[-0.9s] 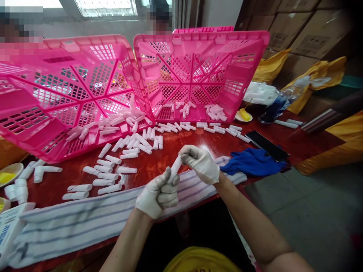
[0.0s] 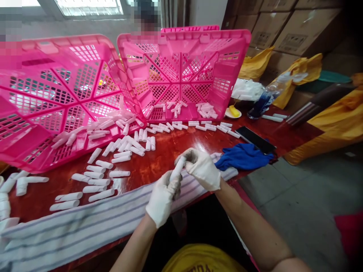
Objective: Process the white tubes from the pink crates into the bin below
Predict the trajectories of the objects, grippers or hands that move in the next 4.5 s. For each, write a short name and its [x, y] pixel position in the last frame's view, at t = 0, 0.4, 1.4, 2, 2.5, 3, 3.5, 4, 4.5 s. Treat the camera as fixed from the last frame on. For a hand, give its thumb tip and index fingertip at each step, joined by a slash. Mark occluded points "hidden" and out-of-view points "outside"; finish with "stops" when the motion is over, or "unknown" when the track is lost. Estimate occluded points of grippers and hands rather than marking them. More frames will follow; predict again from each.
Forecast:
white plastic tube: [177, 171] [179, 174] [185, 176] [234, 188] hidden hidden hidden hidden hidden
white plastic tube: [119, 174] [119, 174] [119, 174] [119, 174] [124, 175] [154, 169] [164, 175] [167, 181] [167, 174]
small white tube insert: hidden hidden hidden hidden [195, 132] [164, 163] [172, 165] [174, 167] hidden
left hand: [180, 176]/[181, 181] [177, 179]/[182, 192] [189, 182]/[184, 182] [146, 179]/[147, 170] [131, 173]/[132, 171] [163, 169]/[161, 164] [171, 176]/[168, 170] [168, 177]/[177, 185] [173, 176]/[171, 177]
right hand: [185, 164]/[179, 161] [185, 167]/[183, 162] [192, 171]/[191, 165] [220, 164]/[222, 162] [193, 133]/[192, 131] [165, 156]/[167, 157] [175, 157]/[169, 156] [174, 158]/[176, 162] [172, 159]/[176, 161]

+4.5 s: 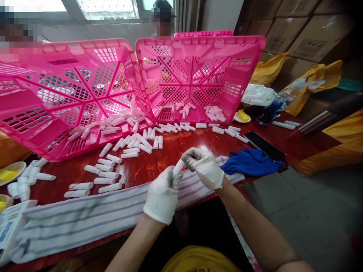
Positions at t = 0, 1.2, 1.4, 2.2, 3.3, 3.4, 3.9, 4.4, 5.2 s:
white plastic tube: [129, 156] [133, 154] [135, 153] [164, 167] [172, 173] [173, 172] hidden hidden hidden
small white tube insert: [201, 125] [201, 125] [199, 125] [192, 152] [177, 164] [177, 164] hidden hidden hidden
white plastic tube: hidden hidden hidden [107, 189] [107, 189] [107, 189] [113, 182] [122, 175] [155, 181]
small white tube insert: hidden hidden hidden [149, 171] [149, 171] [149, 171] [149, 171] [150, 167] [162, 169]
left hand: [180, 174]/[177, 175] [144, 159]/[142, 154] [136, 154]/[136, 152] [169, 167]/[166, 163] [175, 172]/[180, 175] [179, 172]/[180, 169] [118, 184]/[120, 178] [131, 172]/[131, 168] [158, 174]/[166, 186]
right hand: [181, 157]/[184, 160] [221, 162]/[225, 162] [200, 130]/[199, 127] [193, 154]/[192, 151] [180, 161]/[181, 164] [180, 162]/[179, 165] [170, 171]/[172, 164] [155, 161]/[159, 158] [169, 165]/[170, 165]

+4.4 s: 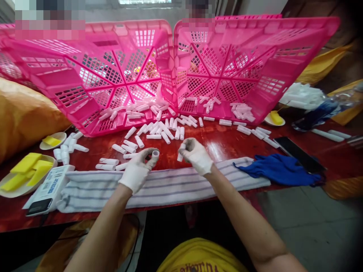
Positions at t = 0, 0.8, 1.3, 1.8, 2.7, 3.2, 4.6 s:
white plastic tube: [154, 156] [200, 164] [252, 184] hidden hidden hidden hidden
small white tube insert: [181, 153] [202, 156] hidden hidden hidden hidden hidden
white plastic tube: [123, 166] [123, 166] [123, 166] [144, 155] [191, 155] [201, 159] [268, 196]
small white tube insert: hidden hidden hidden [198, 114] [198, 151] [205, 151] hidden
left hand: [158, 155]/[156, 152] [186, 161]/[192, 175] [189, 171]/[188, 168] [150, 154]/[147, 152] [194, 161]/[189, 156] [198, 166]/[194, 163] [199, 137]/[209, 130]
right hand: [181, 149]/[183, 147] [201, 155]/[200, 155] [237, 167]/[239, 169] [194, 119]/[193, 116] [201, 157]/[196, 141] [212, 142]/[217, 141] [258, 163]/[261, 162]

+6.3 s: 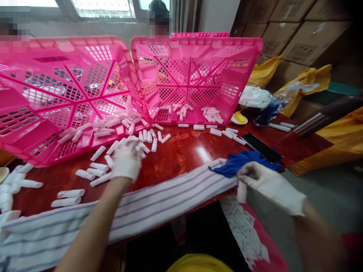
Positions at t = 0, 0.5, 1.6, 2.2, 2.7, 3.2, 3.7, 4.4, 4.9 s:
white plastic tube: hidden hidden [174, 167] [183, 170] [188, 175] [197, 185] [192, 237] stops
small white tube insert: hidden hidden [197, 161] [192, 166] [196, 167] [203, 178] hidden hidden hidden
white plastic tube: hidden hidden hidden [153, 182] [153, 182] [153, 182] [180, 170] [184, 176] [191, 182]
small white tube insert: hidden hidden hidden hidden hidden [219, 158] [216, 157] [197, 174] [202, 177]
left hand: [143, 148]/[140, 141] [141, 141]/[134, 136] [177, 168]/[177, 164] [186, 173]/[183, 168] [192, 179]/[188, 173] [195, 184]/[205, 200] [186, 171]/[184, 164] [190, 178]/[183, 172] [196, 187]/[193, 183]
right hand: [236, 172]/[241, 172] [220, 128]/[223, 126] [199, 163]/[194, 162] [195, 167]/[197, 165] [197, 160]/[200, 163] [209, 181]/[206, 184] [218, 155]/[213, 152] [204, 168]/[203, 169] [202, 168]/[200, 165]

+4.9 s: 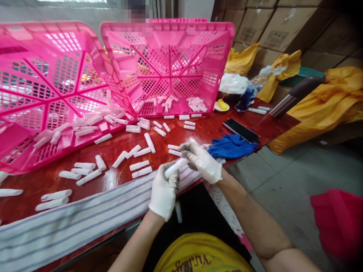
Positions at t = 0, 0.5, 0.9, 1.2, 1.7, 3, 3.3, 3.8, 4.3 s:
white plastic tube: [175, 167] [176, 165] [179, 171] [180, 172] [209, 190] hidden hidden hidden hidden
white plastic tube: [142, 172] [142, 172] [142, 172] [142, 172] [142, 172] [142, 172] [145, 169] [149, 159] [153, 151]
small white tube insert: [174, 147] [174, 147] [174, 147] [174, 147] [174, 147] [174, 147] [172, 147] [180, 142] [177, 149]
left hand: [179, 169]/[177, 168] [177, 172]/[176, 170] [174, 170]/[180, 185] [175, 172]/[184, 182] [196, 203]/[195, 194] [190, 181]/[190, 173] [144, 167]/[143, 163] [152, 156]/[151, 155] [157, 151]/[154, 145]
right hand: [183, 152]/[182, 150] [189, 150]/[189, 151] [185, 158]/[187, 160] [189, 155]/[190, 160] [212, 172]/[212, 175] [241, 166]/[236, 163] [172, 150]/[172, 145] [176, 137]/[179, 135] [174, 140]/[180, 141]

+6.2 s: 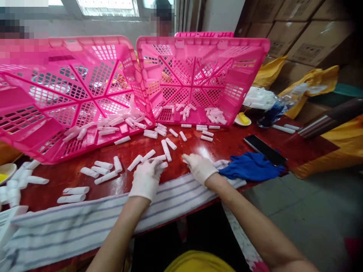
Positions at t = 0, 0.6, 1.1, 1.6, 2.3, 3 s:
white plastic tube: [162, 165] [185, 173] [183, 174] [186, 180] hidden hidden
small white tube insert: [186, 160] [194, 159] [188, 162] [190, 171] hidden hidden
white plastic tube: [166, 150] [166, 150] [166, 150] [166, 150] [171, 152] [183, 155]
small white tube insert: [206, 138] [206, 138] [206, 138] [206, 138] [205, 137] [191, 143]
left hand: [165, 166]/[165, 162] [184, 180]/[182, 175] [186, 177]/[186, 182] [183, 178]/[192, 193] [174, 153]/[173, 154] [181, 161]/[182, 155]
right hand: [188, 163]/[184, 158] [196, 153]/[204, 151] [190, 157]/[192, 156] [194, 168]/[192, 172] [206, 140]/[205, 137] [190, 142]/[197, 139]

